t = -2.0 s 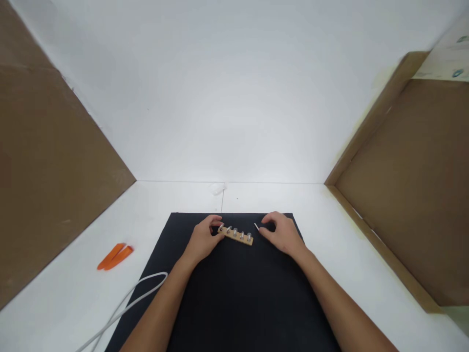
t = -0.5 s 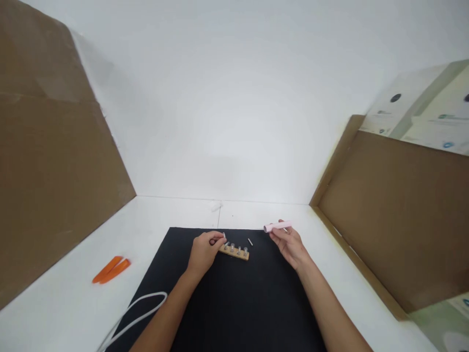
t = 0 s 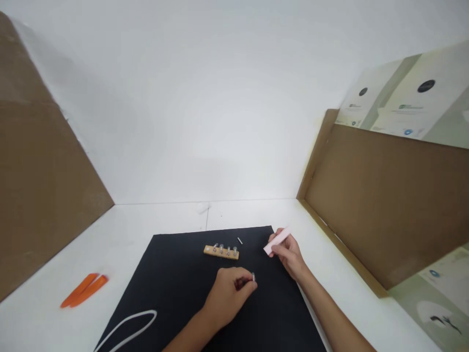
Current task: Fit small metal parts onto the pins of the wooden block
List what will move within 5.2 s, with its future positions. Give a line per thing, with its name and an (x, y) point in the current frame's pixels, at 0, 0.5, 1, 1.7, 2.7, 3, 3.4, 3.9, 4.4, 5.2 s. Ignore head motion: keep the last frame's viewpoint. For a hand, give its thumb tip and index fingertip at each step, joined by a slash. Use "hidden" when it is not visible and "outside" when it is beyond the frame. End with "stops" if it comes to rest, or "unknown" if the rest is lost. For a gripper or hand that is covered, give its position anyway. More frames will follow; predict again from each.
pink rectangular buffer block: (276, 242) (268, 249) (267, 254) (272, 244) (266, 247) (266, 254) (269, 244) (267, 244) (265, 248) (269, 248)
right hand: (271, 244)/(277, 232) (263, 258)/(266, 242) (262, 264)/(264, 249) (264, 250)/(270, 241) (259, 253)/(263, 244) (260, 263)/(262, 250) (261, 249)/(266, 242) (259, 250)/(265, 243) (259, 255)/(263, 246) (262, 255)/(267, 246)

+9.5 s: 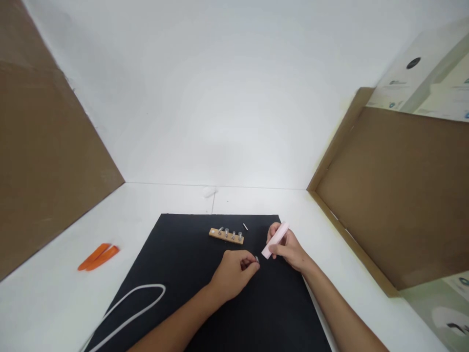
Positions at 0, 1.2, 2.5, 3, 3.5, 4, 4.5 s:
pink rectangular buffer block: (276, 240) (273, 240) (272, 237) (269, 233) (265, 232) (268, 229) (264, 233)
small metal stand with clear tip: (256, 259) (256, 260) (252, 255) stops
left hand: (259, 263)/(259, 268) (258, 264)/(259, 268) (254, 258)/(255, 262) (252, 256)/(253, 261) (251, 256)/(252, 260) (252, 256)/(252, 260) (252, 255)/(252, 264)
right hand: (267, 247)/(272, 235) (266, 246)/(271, 236) (267, 242)/(271, 233) (264, 238)/(269, 230) (262, 238)/(264, 230) (261, 235)/(266, 226) (260, 241)/(262, 230)

